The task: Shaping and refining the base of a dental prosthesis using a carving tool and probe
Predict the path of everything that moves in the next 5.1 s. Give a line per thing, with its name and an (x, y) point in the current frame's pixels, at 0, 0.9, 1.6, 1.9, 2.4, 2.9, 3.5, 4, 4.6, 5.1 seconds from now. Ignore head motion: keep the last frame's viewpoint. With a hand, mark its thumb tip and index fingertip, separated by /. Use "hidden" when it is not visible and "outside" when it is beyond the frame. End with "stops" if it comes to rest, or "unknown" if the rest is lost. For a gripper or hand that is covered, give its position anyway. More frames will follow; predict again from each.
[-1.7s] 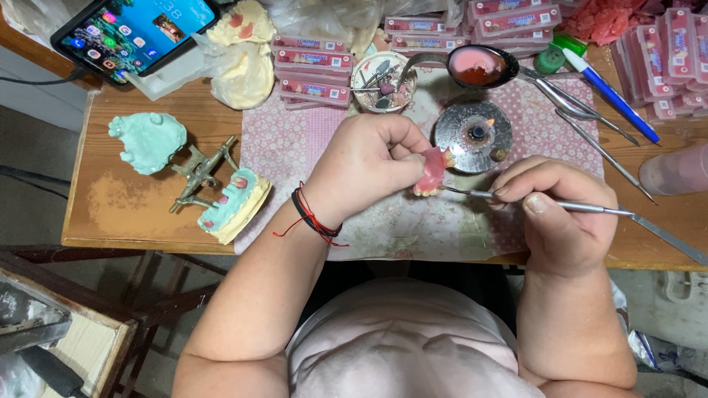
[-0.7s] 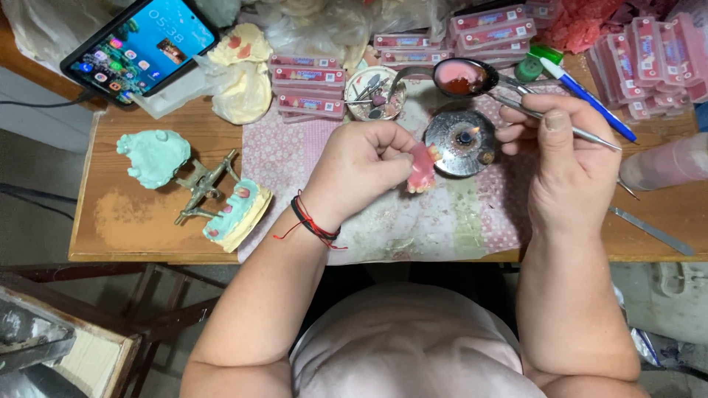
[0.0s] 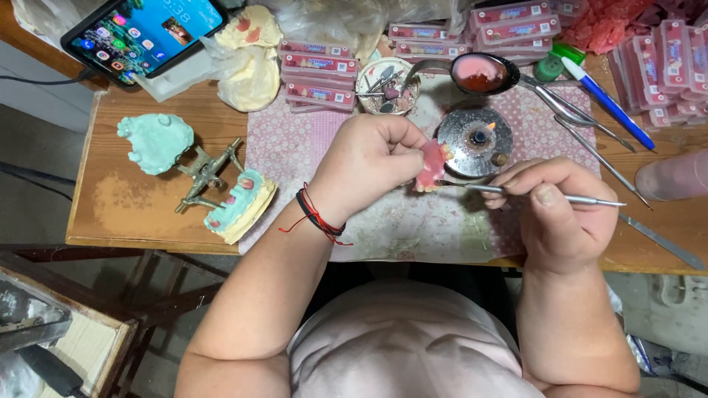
pink wax denture with teeth: (431, 165) (435, 167) (438, 158) (436, 156) (436, 154) (434, 147) (432, 147) (433, 154) (432, 160) (434, 164)
metal wax carving tool: (531, 195) (553, 194) (552, 204) (554, 207) (550, 206) (578, 190) (577, 142) (559, 158) (534, 183) (563, 156)
left hand: (418, 167)/(432, 165) (418, 165)/(435, 160) (433, 148)/(441, 145) (431, 147)/(440, 141) (432, 146)/(438, 139) (427, 142)/(434, 132) (413, 143)/(431, 140) (423, 157)/(423, 153) (424, 162)/(429, 159) (417, 160)/(426, 159)
right hand: (537, 190)/(514, 187) (570, 187)/(533, 186) (578, 207)/(530, 193) (578, 212)/(527, 197) (576, 212)/(532, 192) (580, 182)/(540, 166) (582, 138)/(569, 132) (568, 140)/(544, 147) (539, 181)/(522, 172) (571, 147)/(551, 142)

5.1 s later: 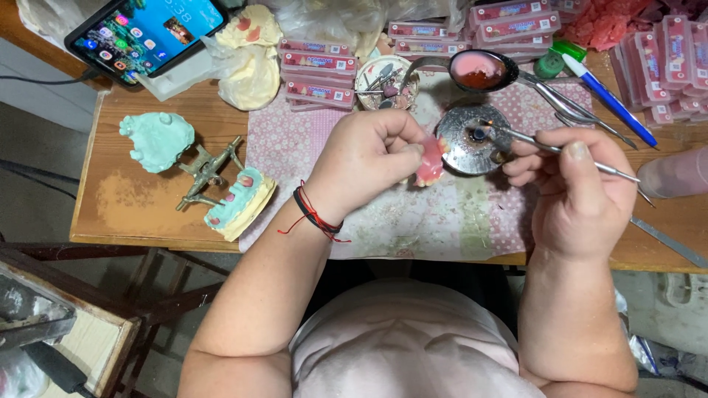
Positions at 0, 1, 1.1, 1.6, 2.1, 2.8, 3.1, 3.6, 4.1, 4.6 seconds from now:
pink wax denture with teeth: (430, 160) (425, 171) (420, 176) (416, 193) (432, 179) (457, 161) (455, 159) (453, 157) (443, 153) (426, 143)
metal wax carving tool: (560, 151) (561, 148) (562, 150) (562, 150) (559, 150) (549, 200) (557, 196) (554, 204) (558, 186) (557, 149)
left hand: (413, 156)/(422, 156) (411, 170)/(424, 152) (407, 175)/(414, 153) (422, 198)/(428, 173) (413, 173)/(426, 172) (442, 165)/(438, 173) (441, 168)/(432, 174) (441, 171)/(431, 173) (434, 155)/(423, 164) (418, 142)/(410, 108)
right hand: (567, 143)/(547, 138) (571, 134)/(548, 138) (572, 135)/(548, 137) (569, 135)/(548, 138) (567, 135)/(543, 136) (567, 209)/(530, 192) (581, 203)/(545, 188) (579, 214)/(541, 195) (581, 193)/(545, 173) (568, 135)/(548, 139)

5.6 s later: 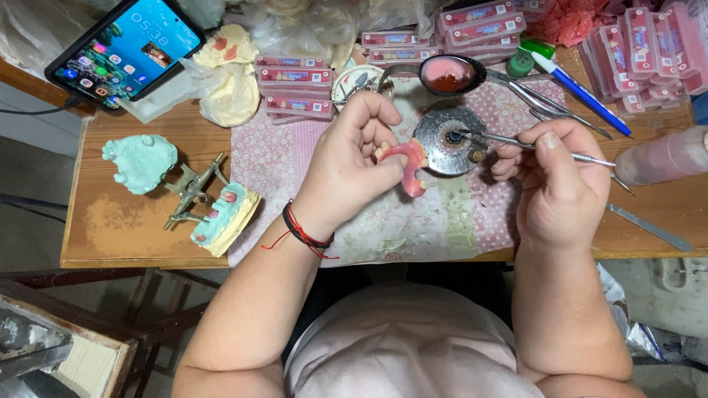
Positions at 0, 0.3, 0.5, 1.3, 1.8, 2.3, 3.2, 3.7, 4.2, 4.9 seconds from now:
pink wax denture with teeth: (407, 163) (409, 165) (411, 170) (412, 174) (411, 173) (416, 177) (412, 165) (408, 153) (408, 157) (413, 166)
metal wax carving tool: (535, 148) (526, 182) (510, 185) (512, 186) (522, 187) (528, 193) (532, 127) (540, 143) (536, 148) (518, 191)
left hand: (399, 158)/(395, 129) (403, 160)/(399, 128) (407, 164)/(402, 132) (409, 169)/(404, 135) (405, 167)/(400, 134) (411, 172)/(404, 137) (407, 162)/(399, 124) (399, 149)/(392, 123) (393, 156)/(390, 128) (406, 164)/(392, 128)
right hand: (543, 134)/(528, 138) (533, 183)/(515, 177) (519, 189)/(501, 180) (521, 187)/(505, 183) (530, 187)/(513, 182) (531, 190)/(521, 186) (536, 127)/(523, 112) (556, 126)/(520, 133) (539, 133)/(521, 136) (523, 196)/(502, 185)

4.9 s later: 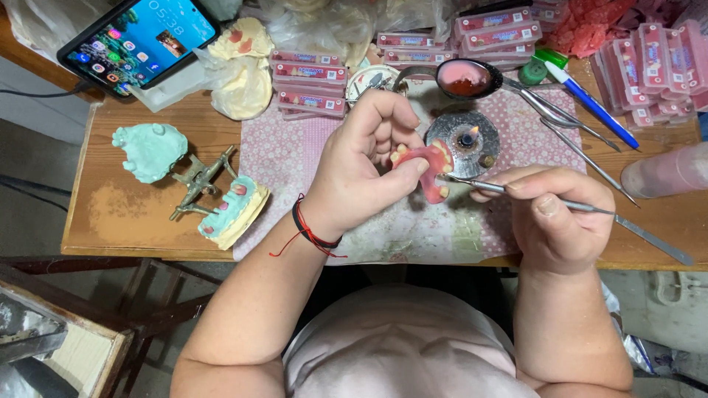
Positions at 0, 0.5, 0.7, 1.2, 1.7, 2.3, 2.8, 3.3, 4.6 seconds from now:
pink wax denture with teeth: (428, 166) (429, 168) (430, 168) (436, 168) (436, 167) (432, 161) (425, 149) (421, 144) (410, 132)
metal wax carving tool: (531, 196) (529, 198) (531, 197) (530, 197) (528, 201) (535, 201) (536, 203) (528, 199) (570, 143)
left hand: (421, 164)/(410, 127) (423, 162)/(412, 132) (425, 162)/(411, 136) (430, 160)/(411, 146) (427, 162)/(410, 144) (419, 159)/(397, 135) (411, 151)/(386, 123) (408, 150)/(384, 120) (399, 135)/(386, 110)
right hand: (536, 201)/(515, 190) (539, 199)/(514, 193) (544, 198)/(519, 191) (543, 194)/(516, 189) (538, 201)/(509, 194) (550, 200)/(519, 193) (552, 208)/(520, 193) (548, 217)/(512, 187) (555, 134)/(548, 127)

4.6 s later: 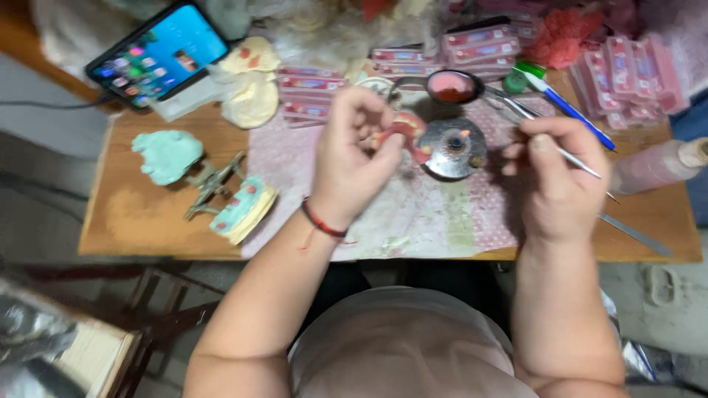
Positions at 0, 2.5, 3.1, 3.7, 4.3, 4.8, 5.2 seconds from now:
pink wax denture with teeth: (405, 133) (173, 151) (182, 149) (258, 181) (250, 220) (258, 257) (270, 248)
metal wax carving tool: (548, 140) (509, 169) stops
metal articulator with green dental casts: (210, 185) (210, 185) (216, 186) (252, 196) (249, 224) (245, 271) (254, 263)
left hand: (395, 136)/(383, 113) (159, 167)/(138, 138) (148, 163)/(161, 134) (221, 209)/(224, 170) (268, 275)/(219, 188) (269, 307)/(252, 219) (277, 293)/(262, 217)
right hand: (534, 134)/(529, 128) (416, 209)/(415, 193) (271, 237)/(265, 170) (274, 229)/(274, 153) (276, 264)/(276, 178) (266, 274)/(259, 249) (274, 265)/(276, 242)

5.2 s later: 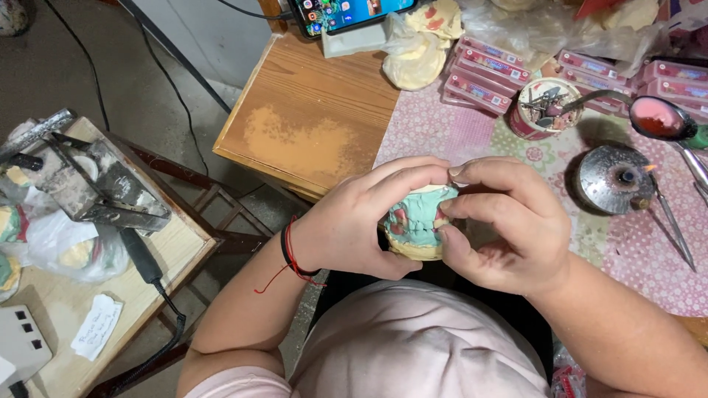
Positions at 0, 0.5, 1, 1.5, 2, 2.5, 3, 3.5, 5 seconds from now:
pink wax denture with teeth: (440, 211) (446, 211) (364, 215) (149, 278) (208, 220) (247, 172) (372, 151) (423, 147) hidden
metal articulator with green dental casts: (418, 219) (422, 219) (355, 224) (152, 280) (207, 227) (246, 185) (387, 143) (405, 130) (488, 211)
left hand: (421, 255)/(448, 178) (424, 256)/(450, 177) (361, 266)/(357, 179) (198, 313)/(109, 247) (240, 264)/(170, 195) (271, 219)/(221, 145) (387, 184)/(402, 111) (397, 171)/(427, 125) (498, 305)/(521, 249)
right hand: (445, 229)/(450, 207) (448, 227)/(452, 206) (430, 193)/(428, 153) (263, 149)/(301, 79) (258, 175)/(304, 104) (322, 218)/(317, 207) (622, 346)/(616, 322) (579, 312)/(597, 327) outside

